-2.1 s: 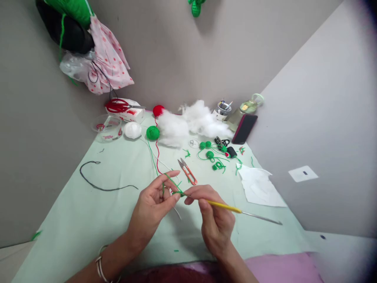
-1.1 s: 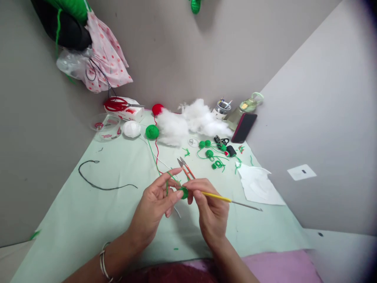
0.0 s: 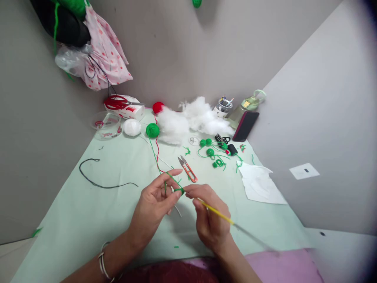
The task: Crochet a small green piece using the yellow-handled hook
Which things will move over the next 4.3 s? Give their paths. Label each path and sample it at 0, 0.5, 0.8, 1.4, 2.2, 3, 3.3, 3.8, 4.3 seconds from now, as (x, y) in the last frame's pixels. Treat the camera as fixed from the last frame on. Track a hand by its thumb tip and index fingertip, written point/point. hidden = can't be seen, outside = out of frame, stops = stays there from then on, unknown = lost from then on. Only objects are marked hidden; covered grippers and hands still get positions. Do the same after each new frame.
yellow-handled crochet hook: (220, 215) (218, 199) (220, 205) (223, 183) (231, 189) (226, 189) (225, 189) (222, 193) (220, 189)
left hand: (184, 189)/(181, 172) (188, 188)/(185, 172) (184, 182)/(187, 175) (185, 187)/(184, 173) (183, 185)/(183, 181) (184, 188)/(182, 186) (185, 187)/(182, 186) (187, 189)/(184, 189) (188, 192)/(186, 175)
right hand: (194, 199)/(183, 194) (194, 188)/(184, 187) (196, 191)/(187, 187) (207, 181)/(196, 188) (211, 183)/(201, 185) (205, 184)/(195, 188) (205, 185)/(195, 188) (200, 187)/(189, 190) (202, 186)/(192, 189)

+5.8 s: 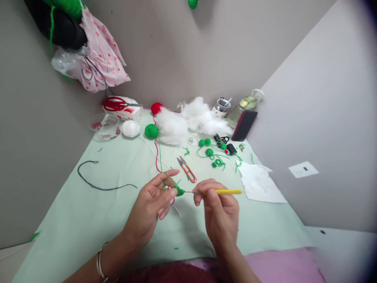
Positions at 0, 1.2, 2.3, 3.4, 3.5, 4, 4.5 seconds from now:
yellow-handled crochet hook: (225, 192) (211, 181) (211, 227) (215, 191) (216, 190) (219, 188) (220, 192)
left hand: (181, 187)/(178, 173) (185, 190)/(189, 177) (186, 192)/(180, 176) (185, 188)/(183, 174) (185, 188)/(184, 173) (186, 190)/(184, 177) (182, 189)/(182, 177)
right hand: (207, 188)/(195, 193) (204, 179)/(197, 186) (188, 203)/(177, 197) (195, 187)/(187, 188) (196, 186)/(188, 188) (203, 185)/(194, 188) (200, 189)/(190, 190)

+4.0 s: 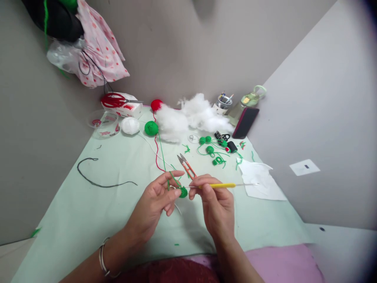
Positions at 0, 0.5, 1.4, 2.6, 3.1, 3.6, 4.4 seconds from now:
yellow-handled crochet hook: (220, 186) (221, 189) (226, 215) (228, 204) (229, 203) (228, 211) (206, 242)
left hand: (187, 187)/(184, 174) (183, 186)/(182, 174) (181, 183)/(180, 176) (184, 186)/(175, 163) (183, 186)/(180, 186) (186, 187)/(183, 179) (180, 181)/(175, 163)
right hand: (204, 183)/(194, 185) (201, 186)/(191, 188) (198, 200)/(188, 194) (203, 194)/(191, 193) (207, 193)/(193, 192) (204, 196)/(191, 193) (187, 207)/(175, 201)

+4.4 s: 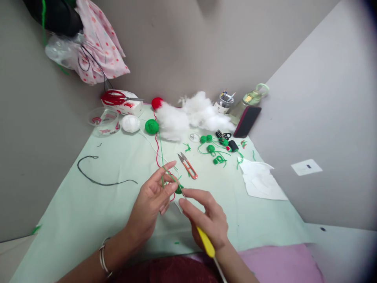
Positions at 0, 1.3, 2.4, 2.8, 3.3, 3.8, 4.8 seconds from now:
yellow-handled crochet hook: (206, 242) (221, 181) (208, 216) (215, 190) (223, 183) (227, 213) (225, 192)
small green crochet piece: (179, 189) (186, 194) (181, 189) (185, 190) (182, 191) (179, 189) (178, 186)
left hand: (180, 180)/(176, 162) (188, 191)/(175, 160) (188, 188)/(180, 165) (186, 186)/(182, 170) (184, 186)/(183, 173) (178, 191)/(180, 174) (183, 183)/(183, 172)
right hand: (188, 207)/(175, 201) (211, 181)/(200, 187) (190, 193)/(181, 189) (198, 184)/(189, 186) (207, 182)/(195, 186) (195, 200)/(183, 198) (200, 187)/(192, 185)

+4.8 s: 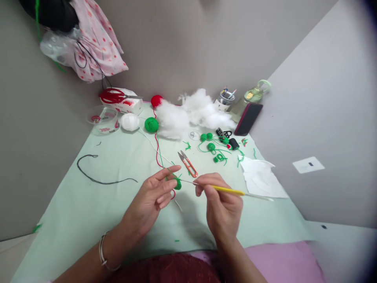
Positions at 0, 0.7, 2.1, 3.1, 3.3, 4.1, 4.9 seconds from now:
yellow-handled crochet hook: (226, 190) (217, 176) (218, 188) (137, 208) (117, 214) (113, 223) (132, 234)
small green crochet piece: (177, 184) (182, 187) (180, 184) (113, 229) (99, 232) (96, 240) (101, 260)
left hand: (183, 181)/(183, 170) (183, 182)/(183, 171) (186, 183)/(182, 165) (112, 223)/(113, 219) (98, 229)/(97, 224) (95, 239)/(101, 229) (98, 264)/(106, 241)
right hand: (200, 185)/(192, 183) (206, 175)/(196, 180) (197, 184)/(187, 185) (191, 223)/(184, 221) (216, 212)/(209, 207) (219, 222)/(213, 220) (219, 233)/(211, 224)

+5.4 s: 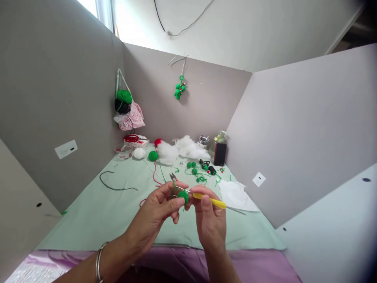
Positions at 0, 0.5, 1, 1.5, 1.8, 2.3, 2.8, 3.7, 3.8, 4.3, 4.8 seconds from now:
yellow-handled crochet hook: (213, 201) (201, 205) (190, 228) (207, 207) (203, 199) (211, 206) (210, 208) (209, 210) (208, 212) (187, 230) (204, 202)
small green crochet piece: (183, 197) (168, 199) (173, 204) (170, 197) (174, 199) (172, 201) (173, 202) (174, 203) (174, 203) (175, 202) (176, 201)
left hand: (188, 197)/(187, 189) (174, 198)/(173, 184) (174, 193)/(177, 186) (175, 192)/(176, 186) (176, 195)/(177, 187) (175, 195)/(174, 193) (175, 198)/(174, 200) (176, 198)/(175, 200) (176, 198)/(174, 200) (179, 198)/(178, 185) (178, 199)/(178, 190)
right hand: (202, 195)/(190, 193) (182, 200)/(175, 202) (181, 205)/(173, 199) (187, 200)/(179, 198) (188, 195)/(181, 196) (195, 201)/(186, 204) (193, 201)/(184, 204) (192, 203)/(183, 206) (191, 203)/(181, 206) (180, 208)/(172, 200) (188, 198)/(182, 200)

